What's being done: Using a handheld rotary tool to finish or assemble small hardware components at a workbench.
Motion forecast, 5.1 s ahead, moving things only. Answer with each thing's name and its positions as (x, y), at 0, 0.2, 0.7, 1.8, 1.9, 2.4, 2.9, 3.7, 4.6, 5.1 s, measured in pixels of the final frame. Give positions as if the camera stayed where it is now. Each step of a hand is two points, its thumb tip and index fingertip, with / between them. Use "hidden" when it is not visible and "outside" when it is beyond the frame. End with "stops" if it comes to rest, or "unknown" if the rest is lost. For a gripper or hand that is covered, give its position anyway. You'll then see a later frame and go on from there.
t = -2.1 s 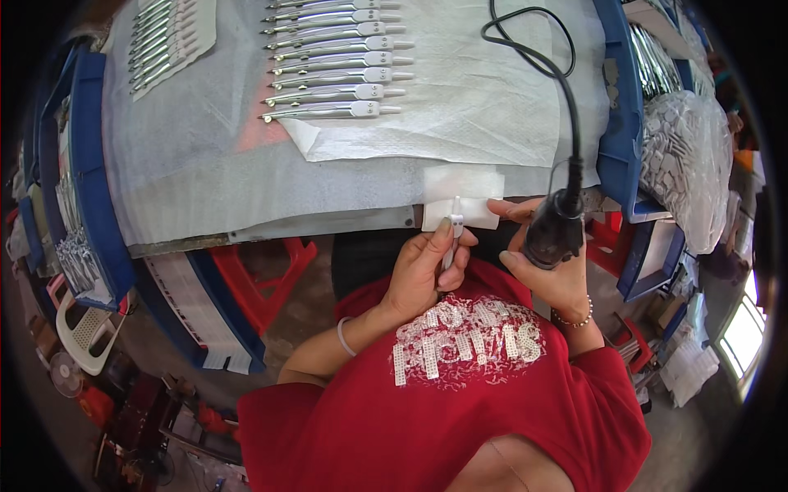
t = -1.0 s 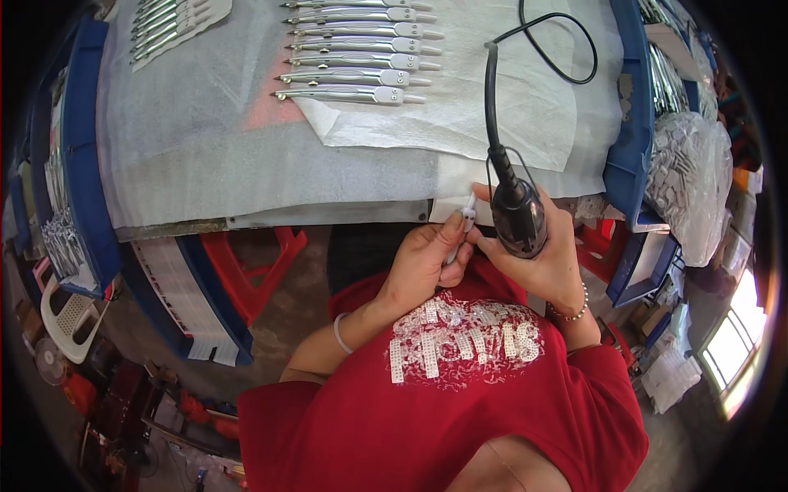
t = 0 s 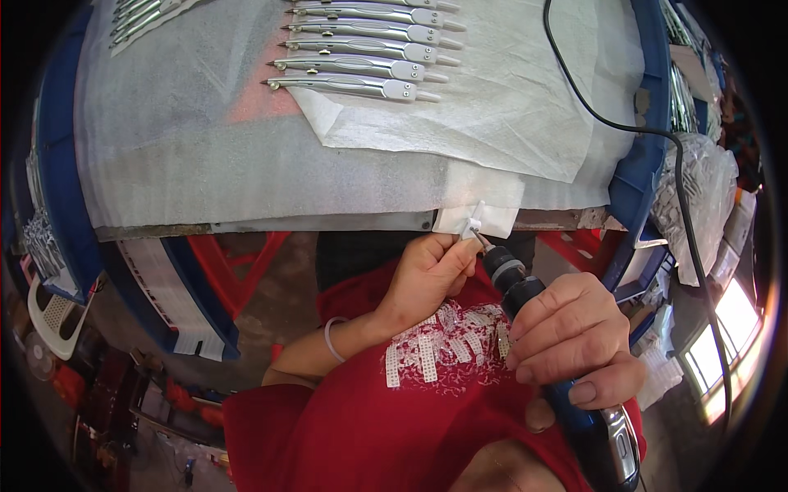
blue and black corded electric screwdriver: (566, 381) (561, 381) (560, 377) (568, 378) (568, 376) (560, 377) (562, 380) (562, 371) (573, 366) (584, 373)
right hand: (522, 413)/(576, 390) (520, 413)/(557, 386) (527, 393)/(548, 375) (525, 423)/(588, 383) (526, 422)/(587, 384) (516, 402)/(553, 374) (519, 411)/(571, 373) (527, 410)/(556, 387) (539, 399)/(566, 370) (538, 418)/(604, 369)

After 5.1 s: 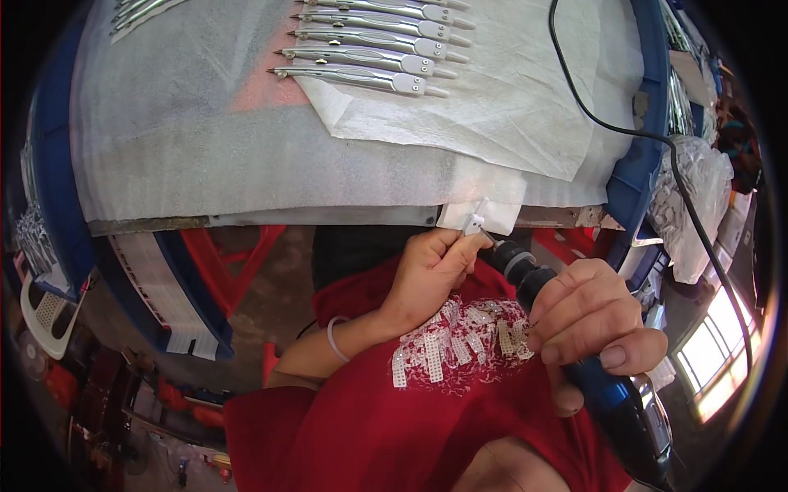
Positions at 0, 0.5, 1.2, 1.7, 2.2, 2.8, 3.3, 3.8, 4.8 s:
blue and black corded electric screwdriver: (591, 367) (586, 365) (645, 290) (597, 212) (605, 191) (618, 167) (581, 82) (592, 110) (592, 110)
silver drawing compass with white head: (470, 229) (470, 230) (460, 275) (492, 297) (488, 263) (430, 207) (464, 250) (523, 271) (539, 277)
left hand: (478, 239)/(486, 253) (477, 239)/(485, 254) (460, 236)/(493, 267) (490, 266)/(520, 296) (497, 238)/(522, 244) (452, 203)/(472, 180) (477, 243)/(490, 218) (533, 266)/(539, 248) (543, 294)/(551, 274)
right hand: (547, 411)/(613, 361) (542, 407)/(600, 357) (611, 323)/(632, 232) (598, 256)/(565, 201) (612, 215)/(582, 165) (596, 178)/(618, 149) (592, 140)/(636, 121) (681, 236)/(693, 229) (695, 311)/(701, 306)

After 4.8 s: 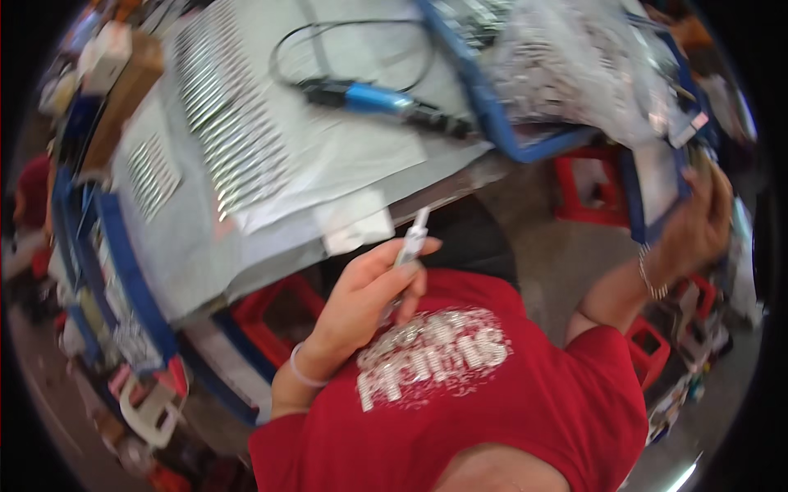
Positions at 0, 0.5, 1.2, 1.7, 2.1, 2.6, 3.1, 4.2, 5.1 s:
silver drawing compass with white head: (406, 256) (393, 266) (419, 258) (417, 268) (402, 256) (330, 272) (359, 287) (371, 307) (376, 280)
white wiping cloth: hidden hidden (622, 102) (657, 135) (453, 294) (394, 291) (387, 249) (356, 270) (353, 247)
left hand: (412, 268)/(433, 248) (399, 266)/(415, 248) (424, 260)/(437, 244) (422, 270)/(437, 251) (422, 276)/(425, 247) (355, 278)/(360, 276) (354, 298)/(384, 280) (387, 302)/(396, 310) (382, 298)/(392, 312)
right hand: (701, 166)/(704, 153) (614, 111)/(623, 89) (634, 109)/(643, 98) (679, 172)/(670, 164) (504, 221)/(487, 231) (416, 230)/(406, 239) (417, 232)/(398, 218) (386, 299)/(367, 294) (378, 270)/(367, 262)

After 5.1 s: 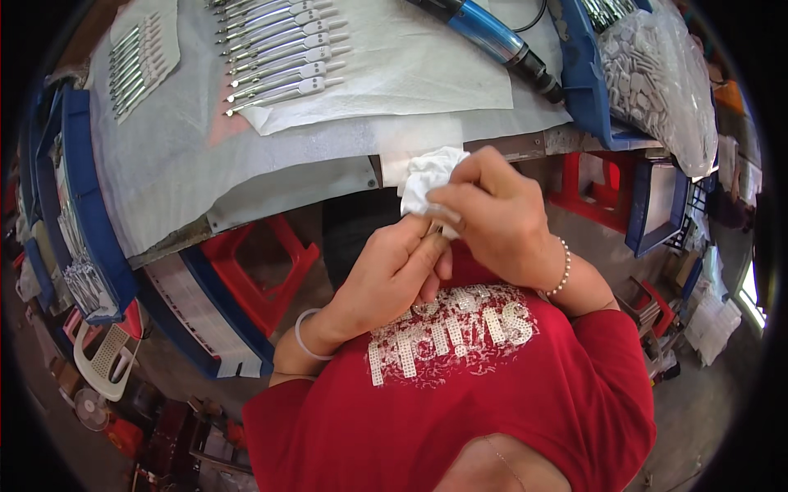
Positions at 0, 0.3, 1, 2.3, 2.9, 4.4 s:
blue and black corded electric screwdriver: (489, 33) (489, 33) (489, 33) (489, 33) (489, 33) (617, 50)
silver drawing compass with white head: (435, 229) (442, 220) (438, 239) (453, 246) (415, 237) (143, 27)
white wiping cloth: (431, 182) (454, 177) (450, 196) hidden hidden hidden
left hand: (440, 252)/(447, 271) (432, 232)/(433, 206) (439, 255)/(440, 262) (460, 244)/(490, 241) (421, 231)/(461, 225) (150, 23)/(154, 16)
right hand: (450, 217)/(445, 205) (470, 200)/(464, 188) (467, 233)/(462, 232) (683, 145)/(694, 132) (732, 178)/(736, 167) (625, 77)/(609, 1)

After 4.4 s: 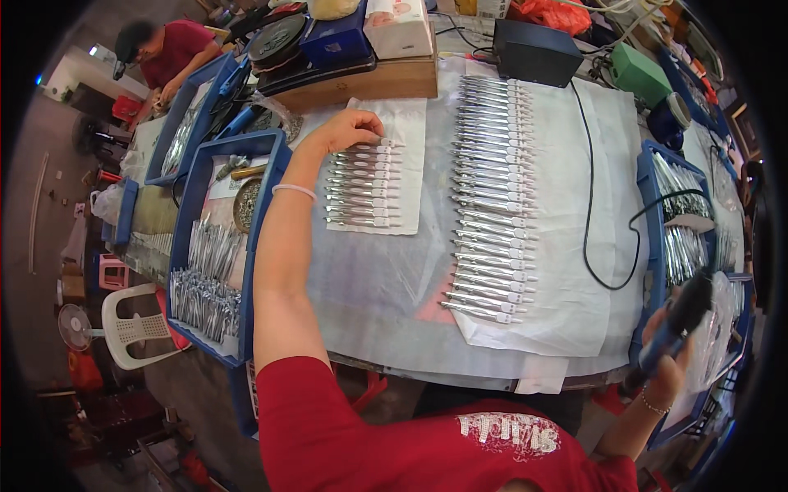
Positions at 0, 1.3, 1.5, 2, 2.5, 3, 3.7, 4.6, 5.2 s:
blue and black corded electric screwdriver: (665, 338) (646, 444) (640, 445) (646, 431) (607, 416) (578, 404) (591, 391) (572, 446) (566, 443)
silver drawing compass with white head: (495, 205) (485, 192) (485, 193) (485, 205) (511, 399) (520, 398) (529, 394) (536, 395) (540, 396)
left hand: (376, 141)/(380, 137) (488, 205)/(491, 196) (486, 209)/(488, 197) (486, 214)/(487, 205) (518, 398)/(529, 404) (524, 387)/(535, 404) (532, 397)/(541, 403) stops
right hand: (661, 357)/(679, 292) (610, 472)/(635, 422) (598, 471)/(620, 429) (600, 461)/(618, 409) (564, 433)/(582, 395) (547, 417)/(558, 390) (557, 404)/(574, 373) (545, 476)/(576, 450) (543, 469)/(577, 443)

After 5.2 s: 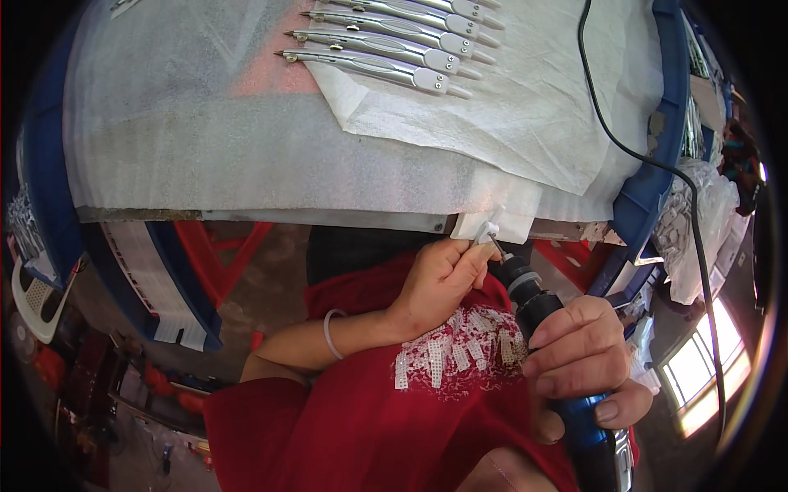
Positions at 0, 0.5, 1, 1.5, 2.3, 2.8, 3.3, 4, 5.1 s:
blue and black corded electric screwdriver: (573, 387) (571, 377) (583, 389) (583, 390) (583, 382) (586, 386) (584, 383) (589, 393) (637, 390)
right hand: (530, 433)/(604, 407) (530, 426)/(589, 396) (536, 433)/(604, 407) (536, 422)/(604, 407) (537, 416)/(594, 392) (540, 419)/(602, 395) (539, 415)/(601, 400) (542, 428)/(611, 397) (600, 426)/(671, 371)

